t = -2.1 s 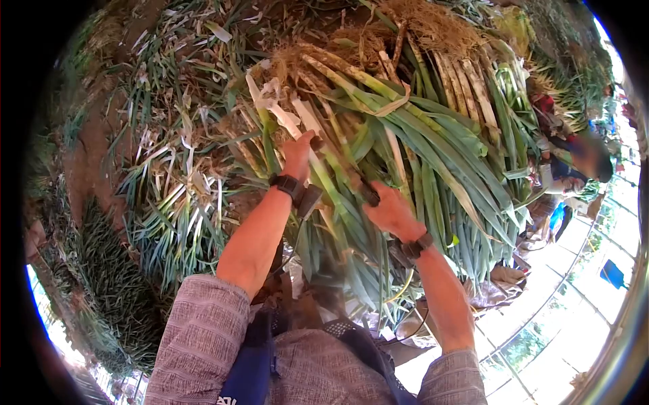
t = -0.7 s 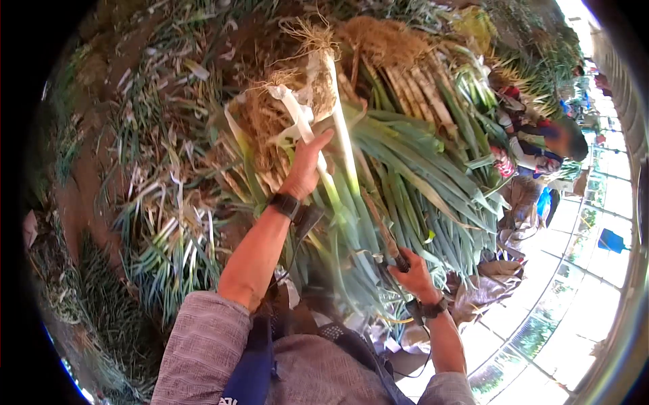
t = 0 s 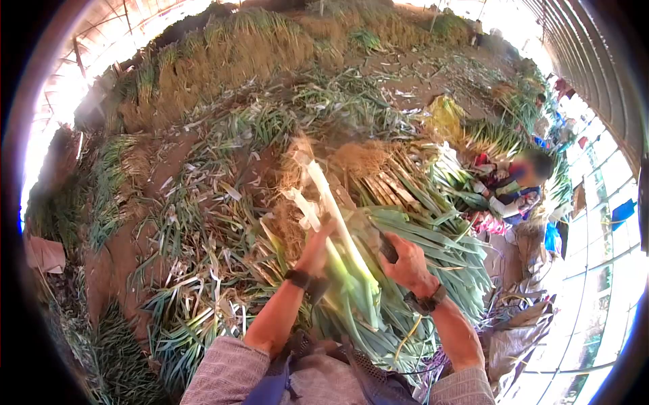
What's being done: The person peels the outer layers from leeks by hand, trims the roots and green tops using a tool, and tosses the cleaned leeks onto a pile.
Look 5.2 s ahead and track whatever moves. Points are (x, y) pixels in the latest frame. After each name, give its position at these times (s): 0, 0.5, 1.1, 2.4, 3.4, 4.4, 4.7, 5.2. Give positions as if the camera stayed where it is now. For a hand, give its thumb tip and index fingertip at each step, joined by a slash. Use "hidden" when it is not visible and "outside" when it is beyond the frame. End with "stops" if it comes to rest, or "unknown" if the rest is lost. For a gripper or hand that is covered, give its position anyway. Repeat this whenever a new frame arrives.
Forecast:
black-handled trimming tool: (379, 241) (383, 263) (390, 263) (378, 256) (397, 292) (400, 296) (398, 315) (393, 328)
bunch of leeks: (343, 253) (338, 255) (340, 265) (319, 241) (205, 362) hidden hidden hidden
leeks with long green tops: (390, 223) (390, 223) (390, 223) (390, 223) (390, 223) (390, 223) (390, 223) (350, 261)
left hand: (334, 217)/(338, 212) (322, 212)/(325, 209) (324, 208)/(344, 215) (312, 210)/(315, 216) (209, 331)/(196, 323) (302, 304)/(300, 308) (344, 235)/(342, 231) (374, 257)/(367, 256)
right hand: (382, 253)/(385, 233) (390, 274)/(390, 255) (395, 275)/(395, 256) (385, 266)/(382, 253) (396, 307)/(402, 299) (391, 318)/(394, 312) (388, 334)/(392, 328) (385, 348)/(391, 341)

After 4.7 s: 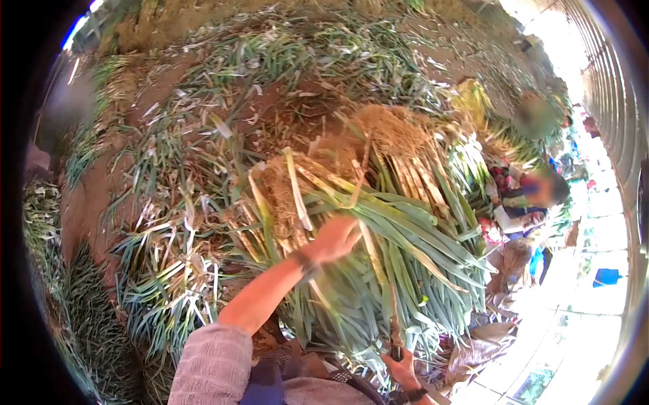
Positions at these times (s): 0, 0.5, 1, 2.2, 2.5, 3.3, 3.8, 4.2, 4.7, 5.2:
black-handled trimming tool: (396, 334) (389, 350) (371, 303) (352, 336) (341, 324) (352, 312) (360, 317) (370, 343) (360, 353) (358, 344)
leeks with long green tops: (360, 208) (348, 252) (326, 253) (323, 297) (319, 298) (318, 297) (313, 288) (299, 257) (306, 253) (305, 247)
left hand: (360, 234)/(356, 224) (384, 262)/(375, 255) (337, 266)/(327, 258) (310, 286)/(326, 294) (309, 288)/(325, 293) (329, 302)/(327, 308) (335, 303)/(335, 316) (305, 262)/(320, 273) (323, 264)/(327, 270) (315, 263)/(323, 272)
right hand: (381, 353)/(385, 346) (377, 371)/(384, 362) (374, 321)/(378, 309) (354, 350)/(358, 338) (347, 334)/(349, 322) (354, 323)/(355, 310) (366, 329)/(368, 311) (375, 358)/(378, 342) (369, 365)/(371, 357) (362, 357)/(366, 349)

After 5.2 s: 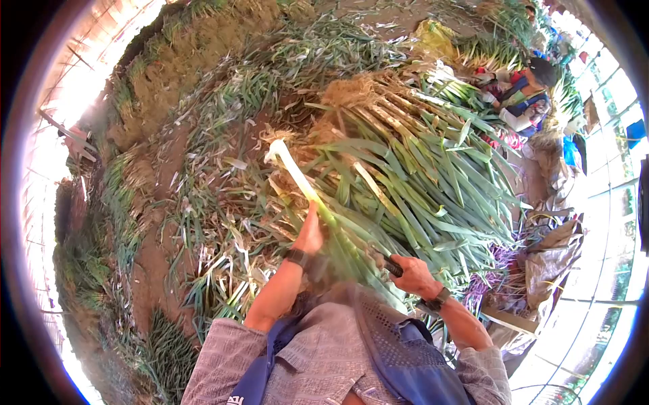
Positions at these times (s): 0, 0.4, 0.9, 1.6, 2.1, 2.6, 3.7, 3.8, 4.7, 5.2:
black-handled trimming tool: (380, 259) (377, 255) (385, 249) (382, 248) (375, 249) (355, 241) (331, 207) (329, 212) (332, 229) (338, 230)
leeks with long green tops: (319, 206) (318, 200) (325, 195) (332, 204) (332, 222) (325, 226) (328, 228) (326, 230) (336, 249) (341, 257)
left hand: (314, 200)/(328, 207) (313, 195)/(324, 198) (321, 192)/(332, 191) (328, 207)/(337, 210) (329, 224)/(339, 225) (324, 228)/(336, 229) (330, 235)/(336, 235) (328, 235)/(335, 236) (343, 251)/(347, 251) (347, 263)/(350, 262)
right hand: (390, 272)/(390, 263) (388, 265)/(388, 255) (394, 262)/(393, 250) (391, 263)/(392, 251) (382, 260)/(384, 251) (365, 248)/(366, 239) (334, 217)/(340, 210) (336, 220)/(340, 211) (336, 234)/(340, 227) (345, 235)/(347, 227)

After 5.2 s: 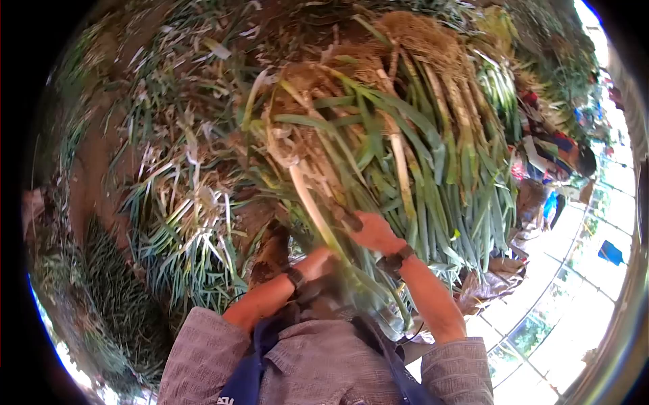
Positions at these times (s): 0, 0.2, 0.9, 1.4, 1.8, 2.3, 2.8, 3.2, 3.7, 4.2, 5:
black-handled trimming tool: (344, 216) (398, 234) (420, 272) (430, 262) (431, 274) (389, 253) (389, 233) (388, 224) (391, 213) (394, 218) (372, 222)
leeks with long green tops: (332, 241) (339, 239) (390, 219) (400, 205) (380, 204) (339, 183) (344, 192) (345, 168) (346, 192) (343, 199) (316, 181)
left hand: (337, 251)/(341, 251) (352, 245)/(356, 247) (404, 226)/(400, 223) (416, 206)/(408, 210) (394, 207)/(390, 206) (352, 182)/(345, 183) (357, 194)/(355, 194) (357, 167)/(356, 170) (354, 193)/(354, 197) (349, 205)/(349, 209) (325, 181)/(331, 182)
right hand: (352, 229)/(354, 214) (397, 252)/(404, 238) (423, 286)/(427, 276) (429, 278)/(433, 267) (429, 292)/(430, 279) (397, 266)/(397, 254) (395, 248)/(398, 234) (392, 239)/(397, 225) (395, 227)/(400, 210) (398, 233)/(399, 215) (383, 240)/(383, 219)

